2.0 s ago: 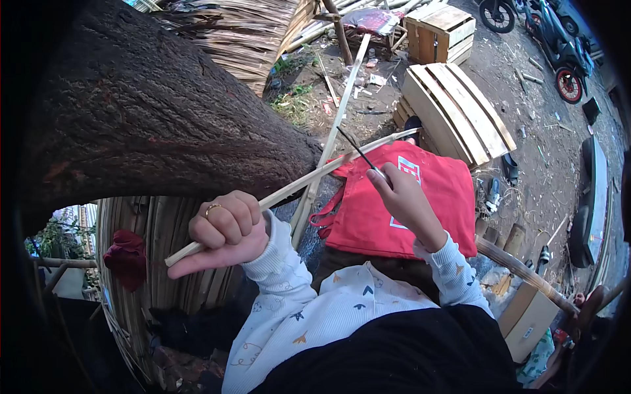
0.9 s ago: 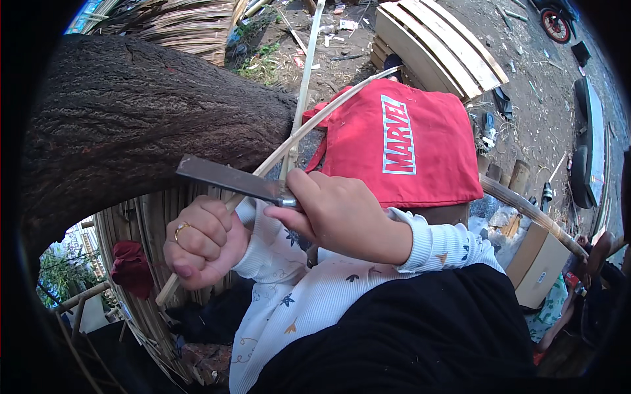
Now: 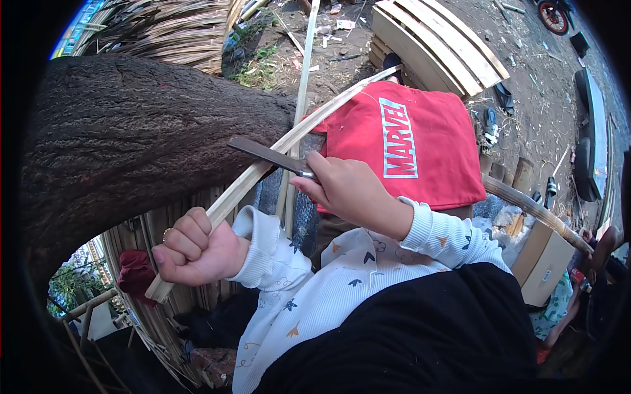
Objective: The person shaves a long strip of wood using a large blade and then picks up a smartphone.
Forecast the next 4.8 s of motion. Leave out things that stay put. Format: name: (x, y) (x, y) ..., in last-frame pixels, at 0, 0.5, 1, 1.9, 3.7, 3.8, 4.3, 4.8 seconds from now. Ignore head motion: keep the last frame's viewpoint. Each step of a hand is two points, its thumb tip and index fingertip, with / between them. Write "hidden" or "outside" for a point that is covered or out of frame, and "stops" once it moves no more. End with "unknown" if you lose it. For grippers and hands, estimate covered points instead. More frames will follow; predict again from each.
long pale wood strip: (281, 147) (265, 155) (273, 152) (267, 159) (285, 160) (287, 158) (289, 160) (298, 161)
large metal blade: (274, 158) (288, 146) (271, 157) (231, 193) (305, 113) (300, 133) (293, 133) (320, 109)
left hand: (153, 245)/(189, 259) (143, 231)/(180, 255) (145, 233)/(183, 259) (151, 230)/(190, 257) (210, 291)/(207, 276) (212, 275)/(208, 262) (205, 271)/(205, 263) (224, 293)/(218, 277)
right hand: (303, 169)/(326, 165) (311, 163)/(333, 165) (291, 182)/(315, 173) (266, 225)/(288, 198) (311, 162)/(331, 164) (321, 151)/(338, 156) (314, 154)/(338, 154) (333, 134)/(359, 138)

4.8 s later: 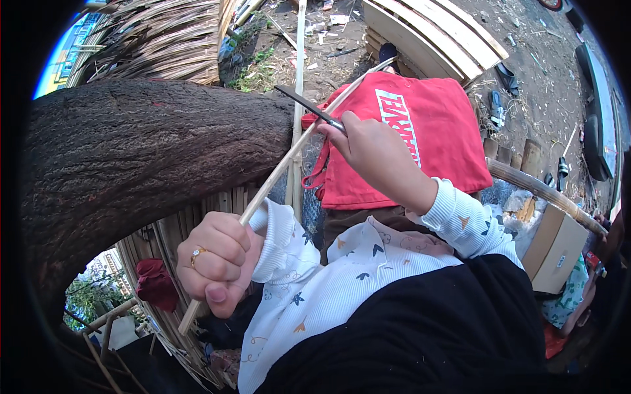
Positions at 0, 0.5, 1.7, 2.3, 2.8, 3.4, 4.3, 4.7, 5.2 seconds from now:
long pale wood strip: (286, 161) (278, 152) (274, 146) (275, 144) (272, 149) (265, 158) hidden hidden (264, 155)
large metal blade: (311, 106) (308, 108) (348, 92) (264, 195) (262, 166) (303, 128) (318, 118) (327, 107) (313, 122)
left hand: (221, 291)/(219, 277) (188, 260)/(202, 260) (171, 244)/(196, 255) (158, 233)/(195, 251) (167, 238)/(197, 253) (172, 234)/(195, 246) unknown
right hand: (325, 130)/(353, 131) (322, 132)/(345, 131) (356, 105)/(376, 114) (306, 200)/(313, 173) (296, 191)/(313, 170) (323, 152)/(340, 147) (340, 138)/(356, 135) (343, 128)/(361, 126) (339, 136)/(356, 130)

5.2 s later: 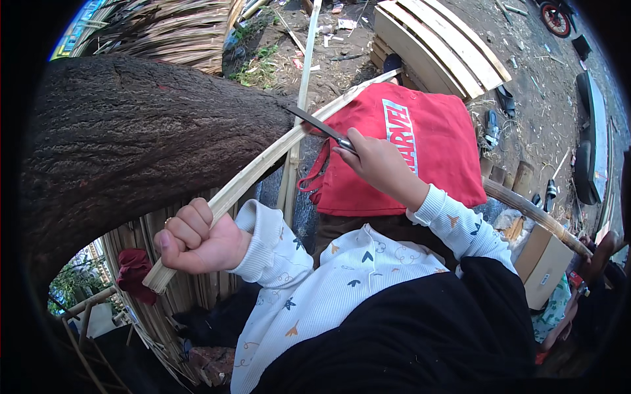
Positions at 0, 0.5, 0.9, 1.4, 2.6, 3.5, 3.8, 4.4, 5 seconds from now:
long pale wood strip: (273, 153) (275, 148) (273, 150) (259, 134) (260, 138) (278, 152) (273, 156) (267, 155) (273, 157)
large metal blade: (319, 125) (368, 99) (360, 89) (341, 87) (377, 64) (240, 151) (272, 125) (278, 136) (260, 162)
left hand: (160, 227)/(188, 246) (161, 222)/(188, 242) (159, 217)/(185, 239) (134, 184)/(161, 214) (137, 194)/(167, 223) (184, 250)/(195, 251) (183, 237)/(195, 243) (176, 221)/(192, 237) unknown
right hand: (344, 142)/(361, 138) (372, 113)/(386, 117) (369, 98)/(384, 101) (356, 93)/(372, 93) (386, 71)/(401, 81) (298, 182)/(323, 172) (312, 148)/(325, 147) (307, 164)/(333, 162) (298, 188)/(323, 181)

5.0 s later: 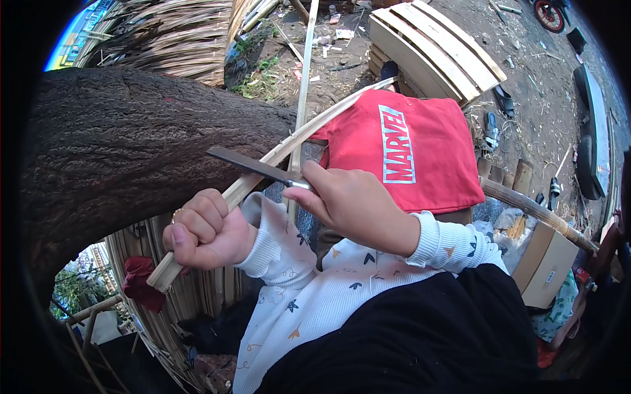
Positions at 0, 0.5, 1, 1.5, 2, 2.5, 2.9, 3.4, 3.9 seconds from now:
long pale wood strip: (269, 161) (274, 162) (283, 155) (284, 150) (285, 149) (286, 147) (273, 143) (273, 150) (267, 148)
large metal blade: (258, 167) (294, 131) (318, 109) (309, 127) (326, 125) (362, 96) (348, 92) (301, 121) (333, 101)
right hand: (294, 191)/(319, 184) (312, 162)/(332, 158) (338, 129)/(356, 133) (337, 142)/(355, 146) (349, 135)/(366, 141) (369, 105)/(385, 115) (357, 103)/(376, 105) (325, 134)/(344, 135) (350, 108)/(370, 110)

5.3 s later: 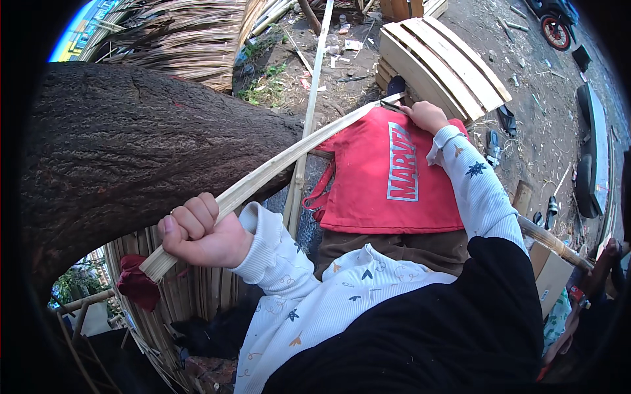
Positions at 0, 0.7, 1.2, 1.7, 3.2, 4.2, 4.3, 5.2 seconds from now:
long pale wood strip: (276, 164) (259, 181) (259, 187) (282, 179) (278, 180) (280, 180) (278, 182) (286, 172)
large metal blade: (390, 105) (318, 142) (332, 159) (321, 173) (294, 170) (313, 162) (324, 148) (347, 124)
left hand: (164, 213)/(186, 237) (151, 261)/(196, 234) (166, 287)/(173, 251) (175, 303)/(195, 273) (160, 295)/(190, 266) (166, 297)/(198, 266) stops
right hand: (400, 104)/(415, 114) (350, 155)/(362, 169) (366, 178)/(374, 186) (345, 198)/(357, 199) (318, 200)/(342, 196) (335, 182)/(354, 179) (340, 172)/(359, 171) (352, 152)/(365, 160)

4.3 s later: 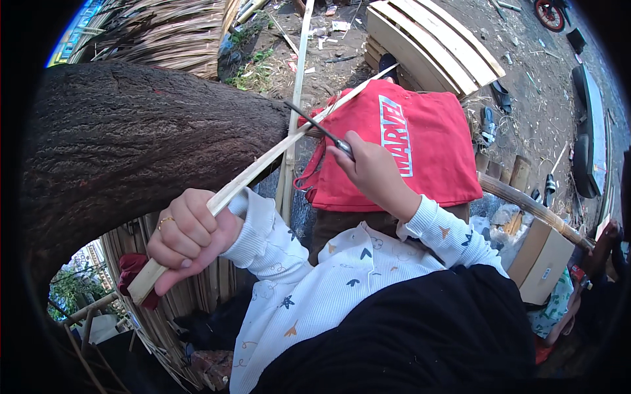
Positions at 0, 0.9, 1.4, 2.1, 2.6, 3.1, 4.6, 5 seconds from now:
long pale wood strip: (268, 157) (276, 147) (277, 154) (269, 150) (263, 126) (264, 136) (312, 107) (320, 114)
large metal blade: (315, 124) (339, 99) (351, 98) (375, 95) (373, 76) (376, 81) (344, 136) (332, 145)
left hand: (158, 285)/(188, 250) (160, 281)/(187, 250) (167, 289)/(193, 256) (150, 275)/(182, 242) (116, 224)/(153, 202) (127, 240)/(161, 219) (253, 139)/(262, 126) (243, 141)/(273, 152)
right hand: (333, 147)/(352, 146) (344, 127)/(359, 135) (355, 121)/(373, 124) (375, 107)/(390, 115) (376, 88)/(392, 94) (385, 91)/(399, 100) (363, 160)/(383, 168) (354, 171)/(371, 169)

